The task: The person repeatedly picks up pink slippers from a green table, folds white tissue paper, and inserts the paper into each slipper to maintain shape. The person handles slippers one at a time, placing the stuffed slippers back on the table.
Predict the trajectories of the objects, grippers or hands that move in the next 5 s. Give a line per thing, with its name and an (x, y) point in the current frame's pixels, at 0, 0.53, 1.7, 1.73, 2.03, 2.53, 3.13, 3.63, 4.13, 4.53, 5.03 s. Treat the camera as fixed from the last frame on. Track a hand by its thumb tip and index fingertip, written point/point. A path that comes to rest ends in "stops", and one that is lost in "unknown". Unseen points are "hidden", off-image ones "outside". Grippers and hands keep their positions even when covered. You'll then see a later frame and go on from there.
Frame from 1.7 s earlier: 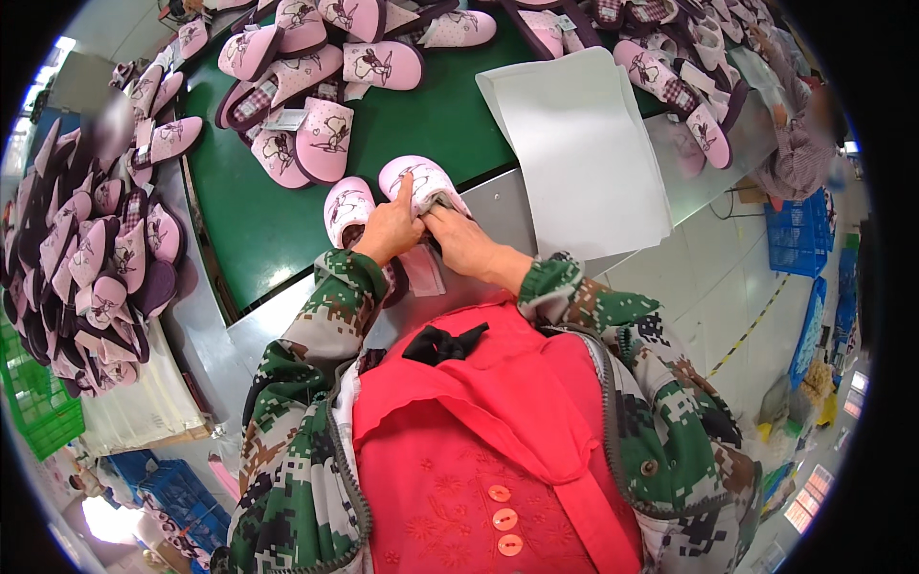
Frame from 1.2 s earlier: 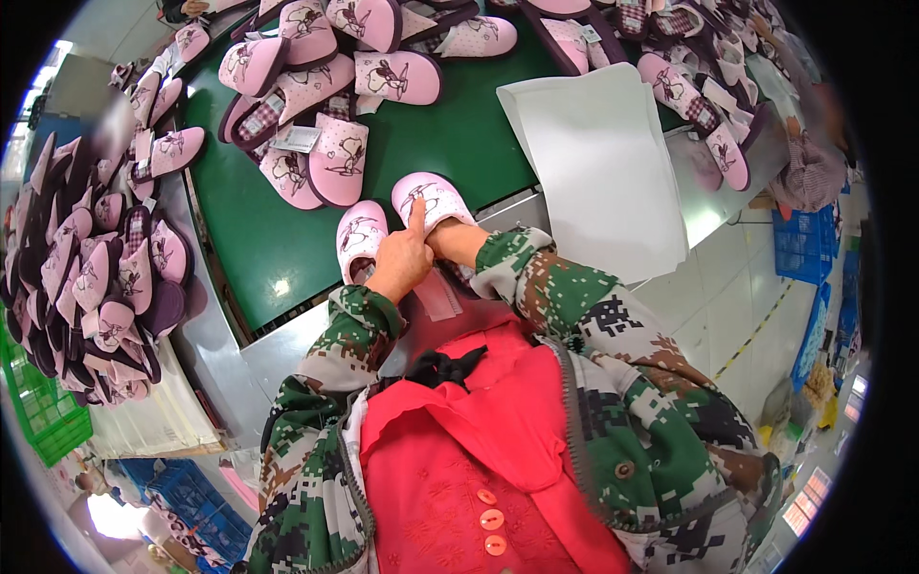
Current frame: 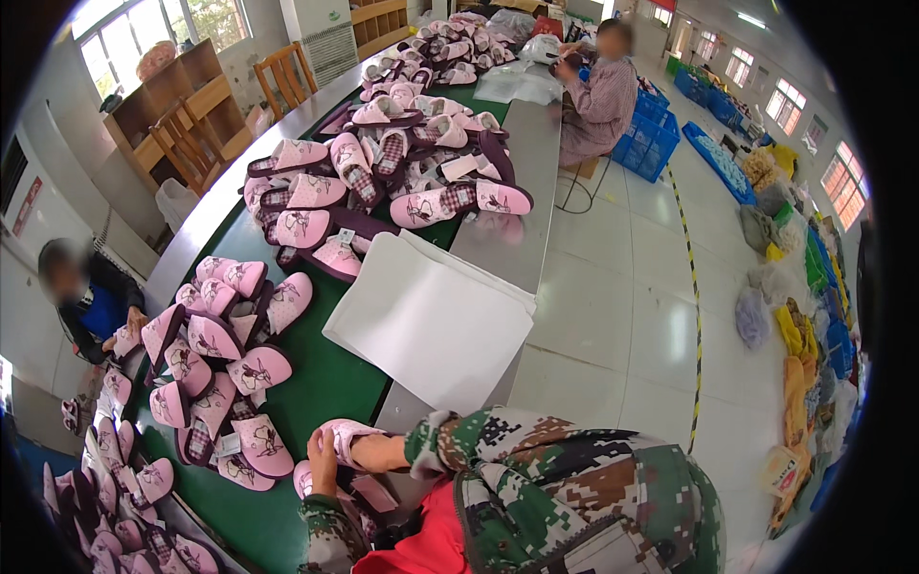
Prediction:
pink slipper with plaid insole: (307, 482) (307, 482) (307, 482) (307, 482) (307, 482) (307, 482) (339, 495) (335, 495) (327, 493) (328, 490) (337, 490)
white tissue paper sheet: (434, 319) (434, 319) (426, 328) (426, 328) (428, 330) (396, 411) (373, 446) (355, 487) (339, 489) hidden hidden
left hand: (332, 435)/(323, 431) (346, 442)/(321, 435) (350, 437)/(322, 429) (347, 438)/(318, 429) (349, 452)/(328, 442) (415, 444)/(349, 404) (341, 495)/(307, 489) (340, 505)/(317, 482) (337, 503)/(313, 477) (316, 487)/(292, 477) (318, 478)/(295, 473)
right hand: (361, 464)/(352, 456) (366, 469)/(365, 471) (444, 325)/(433, 305) (449, 320)/(440, 304) (451, 319)/(452, 314) (411, 396)/(401, 394) (391, 450)/(366, 447) (359, 479)/(355, 479) (364, 508)/(343, 505) (359, 503)/(341, 498) (339, 506)/(320, 505)

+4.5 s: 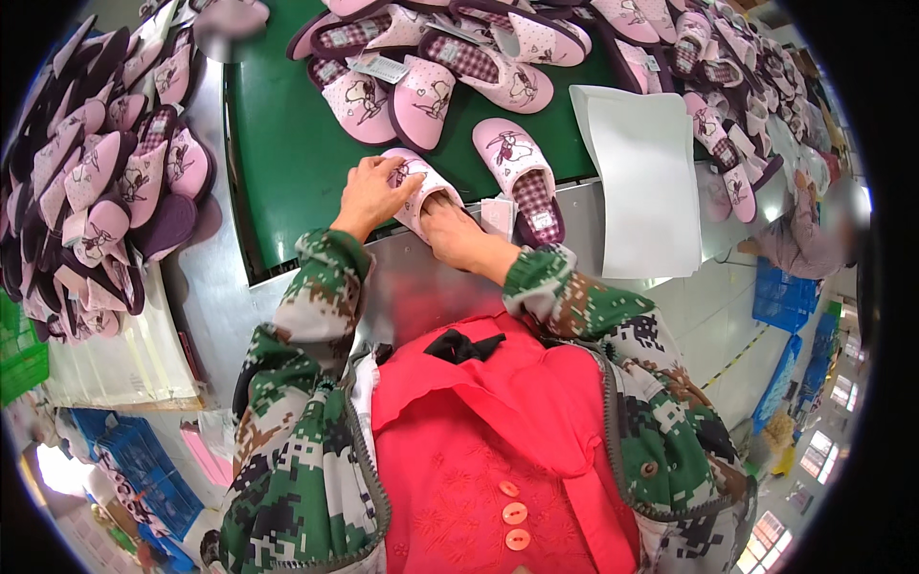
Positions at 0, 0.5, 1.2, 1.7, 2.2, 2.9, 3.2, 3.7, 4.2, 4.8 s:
pink slipper with plaid insole: (424, 198) (429, 206) (431, 203) (441, 237) (428, 220) (412, 216) stops
white tissue paper sheet: (642, 179) (642, 179) (642, 179) (642, 179) (635, 182) (596, 254) (576, 249) (603, 212) (597, 213) (575, 183)
white tissue paper sheet: hidden hidden hidden hidden hidden (634, 181) (627, 183) (647, 234) (620, 153) (559, 182)
left hand: (420, 184)/(398, 154) (426, 178)/(395, 154) (432, 204)/(422, 176) (423, 210)/(412, 182) (413, 194)/(386, 161) (569, 264)/(570, 243) (553, 224)/(554, 201) (569, 196)/(577, 166) (568, 165)/(559, 152) (539, 144)/(531, 134)
right hand: (436, 238)/(420, 217) (414, 222)/(393, 204) (405, 233)/(400, 230) (520, 222)/(513, 201) (641, 201)/(644, 194) (639, 190)/(647, 162) (645, 194)/(646, 190) (651, 194)/(650, 191) (572, 219)/(604, 139) (568, 227)/(566, 173)

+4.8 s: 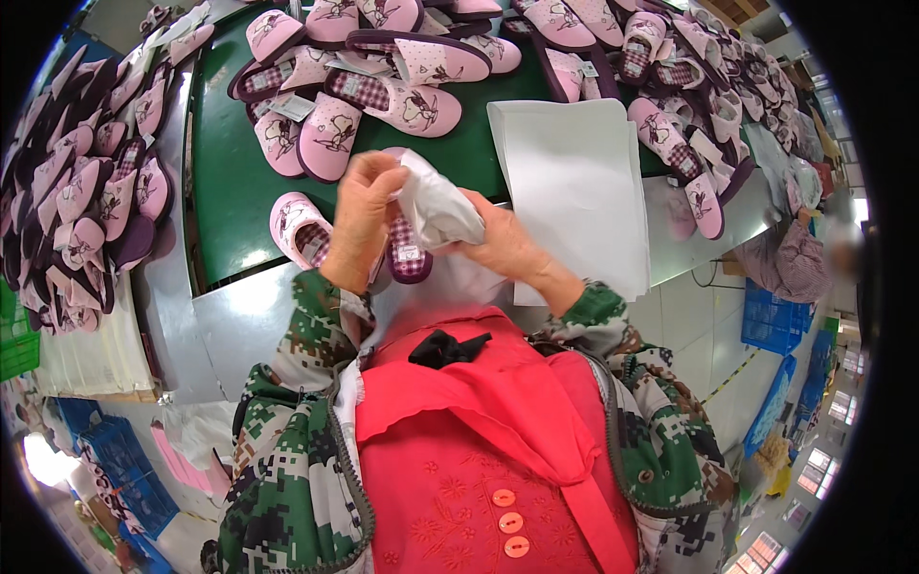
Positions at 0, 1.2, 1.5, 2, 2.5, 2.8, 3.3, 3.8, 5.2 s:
pink slipper with plaid insole: (405, 237) (405, 237) (405, 237) (405, 237) (405, 237) (391, 209) (390, 205) (395, 207) (399, 206)
white tissue paper sheet: (437, 204) (428, 200) (433, 226) (422, 288) (423, 263) (396, 234) (409, 222) (415, 226) hidden
white tissue paper sheet: (437, 204) (420, 202) (435, 225) (426, 284) (426, 260) (399, 232) (412, 221) (417, 225) hidden
left hand: (400, 169)/(399, 159) (418, 218)/(442, 214) (457, 253)/(458, 227) (432, 313)/(434, 286) (401, 267)/(411, 265) (376, 221)/(362, 180) (401, 228)/(387, 183) (399, 231)/(389, 185) (392, 235)/(387, 181)
right hand: (451, 250)/(450, 194) (434, 213)/(440, 165) (433, 229)/(433, 194) (426, 313)/(405, 274) (442, 277)/(436, 241) (409, 246)/(408, 217) (419, 242)/(411, 217) (429, 249)/(424, 218) (410, 241)/(396, 212)

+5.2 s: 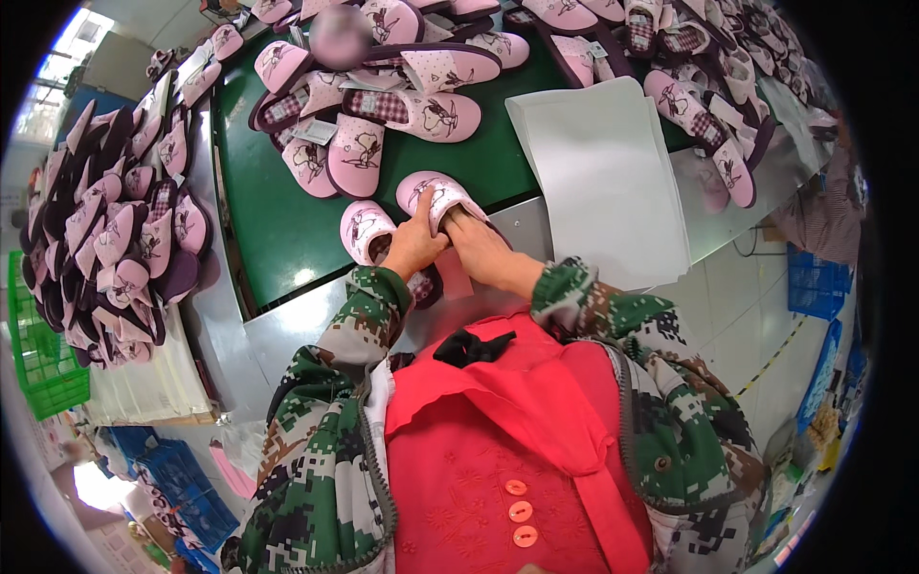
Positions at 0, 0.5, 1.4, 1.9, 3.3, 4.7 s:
white tissue paper sheet: (603, 184) (603, 184) (535, 253) (522, 268) (452, 213) (404, 291)
white tissue paper sheet: hidden hidden (606, 166) (602, 182) (449, 213) (370, 308)
left hand: (440, 237)/(429, 186) (437, 232)/(421, 182) (516, 268)/(516, 206) (477, 270)/(490, 258) (430, 175)/(435, 164) (396, 317)/(400, 259)
right hand: (459, 241)/(442, 215) (563, 198)/(563, 172) (554, 249)/(555, 244) (612, 202)/(614, 186) (467, 264)/(463, 149) (394, 322)/(348, 278)

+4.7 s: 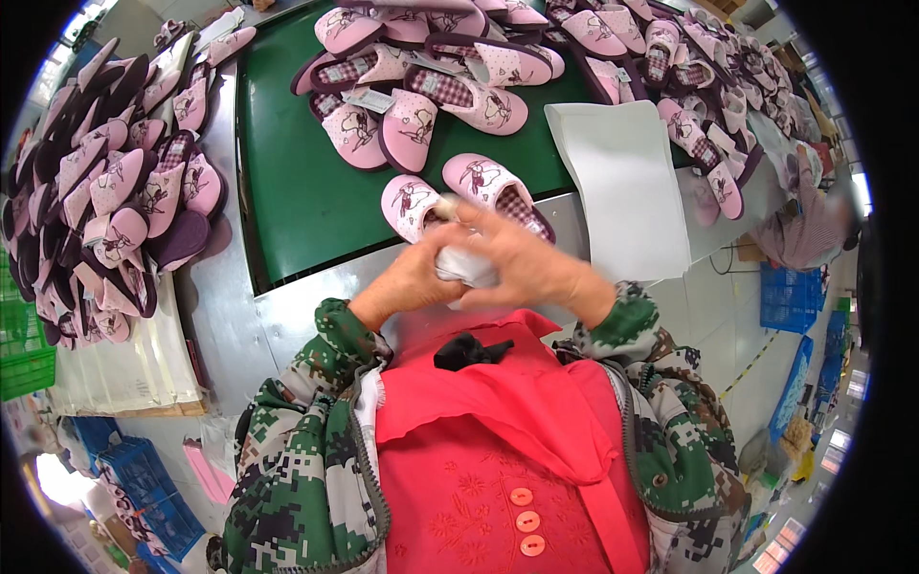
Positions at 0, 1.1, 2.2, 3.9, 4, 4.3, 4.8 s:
pink slipper with plaid insole: (495, 194) (495, 194) (495, 194) (481, 210) (481, 217) (620, 132) hidden
pink slipper with plaid insole: (416, 212) (420, 213) (418, 216) (440, 245) (444, 253) (589, 164) hidden
white tissue paper sheet: (465, 264) (435, 227) hidden hidden hidden hidden hidden
white tissue paper sheet: (465, 264) (433, 225) hidden hidden hidden hidden hidden
left hand: (458, 289)/(465, 231) (426, 238)/(414, 192) (412, 240)/(408, 190) (422, 250)/(408, 213) (420, 248)/(409, 216) (373, 246)/(376, 242) (411, 270)/(411, 264)
right hand: (468, 289)/(436, 234) (438, 250)/(440, 218) (429, 261)/(420, 239) (452, 240)/(464, 231) (457, 244)/(466, 237) (619, 172)/(617, 167) (560, 95)/(559, 86)

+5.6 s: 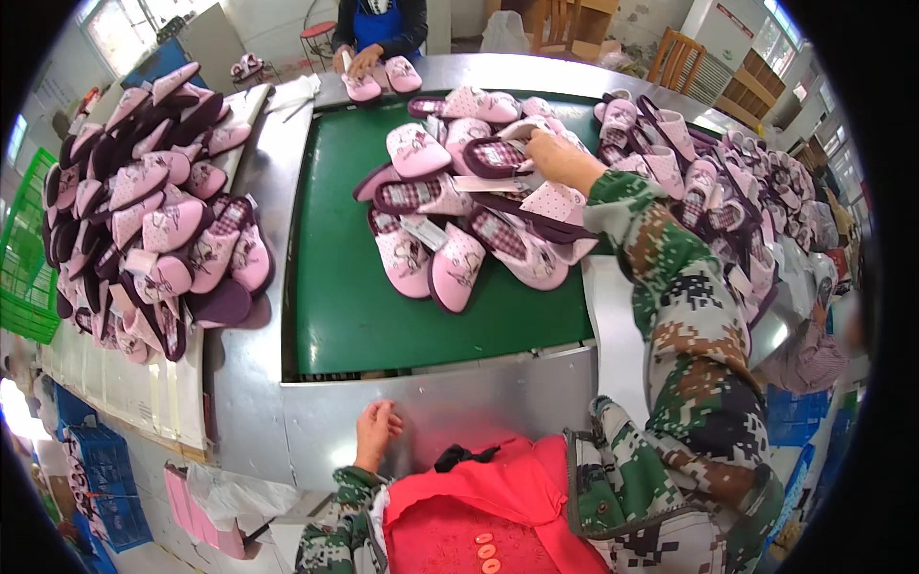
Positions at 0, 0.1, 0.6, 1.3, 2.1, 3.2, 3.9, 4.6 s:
pink slipper with plaid insole: (514, 152) (504, 205) (462, 373) (425, 374) (433, 352) stops
pink slipper with plaid insole: hidden hidden (534, 362) (557, 366) (557, 366) (509, 357) (493, 351) (475, 350)
white tissue paper sheet: (617, 323) (617, 323) (617, 323) (617, 323) (647, 412) (540, 373) hidden hidden
left hand: (387, 404)/(395, 408) (386, 393)/(394, 396) (452, 395)/(428, 359) (406, 385)/(392, 358) (579, 402)/(591, 338) (495, 368)/(489, 317) (471, 368)/(479, 317) (458, 369)/(465, 323)
right hand: (535, 167)/(534, 165) (535, 216)/(536, 214) (526, 371)/(536, 337) (623, 346)/(632, 325) (626, 369)/(625, 361) (531, 366)/(531, 361) (477, 375)/(473, 364) (447, 369)/(440, 361)

